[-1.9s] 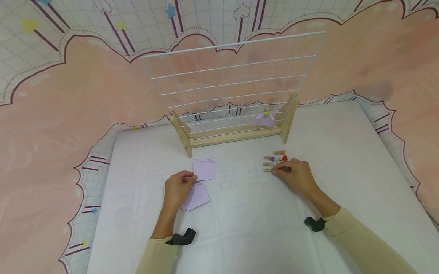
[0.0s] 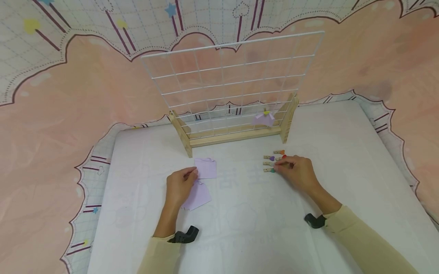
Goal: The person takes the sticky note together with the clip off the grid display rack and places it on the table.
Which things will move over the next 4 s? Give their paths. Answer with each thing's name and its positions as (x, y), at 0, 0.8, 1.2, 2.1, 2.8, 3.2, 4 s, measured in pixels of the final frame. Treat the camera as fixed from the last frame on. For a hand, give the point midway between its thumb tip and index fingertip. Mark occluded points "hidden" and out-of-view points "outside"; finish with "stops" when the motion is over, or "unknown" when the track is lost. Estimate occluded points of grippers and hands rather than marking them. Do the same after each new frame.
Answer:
left hand: (192, 169) (212, 152) (221, 144) (243, 126) (249, 123) stops
right hand: (271, 167) (269, 146) (266, 131) (261, 111) stops

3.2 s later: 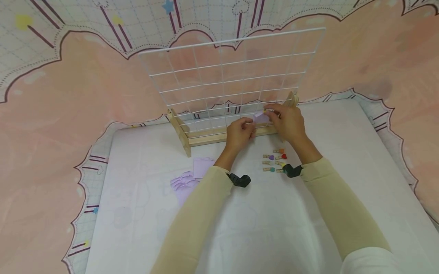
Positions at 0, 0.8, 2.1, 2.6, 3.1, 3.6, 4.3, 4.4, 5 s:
purple sticky note: (261, 118) (262, 121) (250, 132) (239, 138) (228, 142) (218, 147) (212, 156) (212, 158) (207, 165)
wooden clip with yellow decoration: (265, 111) (265, 111) (265, 116) (268, 123) (271, 127) (273, 133) (270, 142) (271, 142) (269, 146)
left hand: (250, 123) (250, 124) (236, 135) (225, 141) (213, 146) (204, 151) (199, 161) (198, 163) (194, 169)
right hand: (260, 109) (261, 108) (263, 114) (264, 123) (267, 128) (269, 134) (269, 142) (270, 144) (268, 148)

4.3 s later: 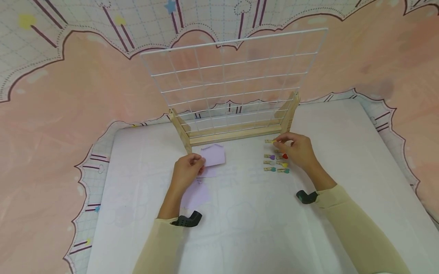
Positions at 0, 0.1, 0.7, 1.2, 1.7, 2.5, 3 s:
purple sticky note: (213, 155) (213, 158) (208, 164) stops
left hand: (200, 160) (200, 162) (195, 169) (193, 170) (194, 172) (191, 168) (190, 168)

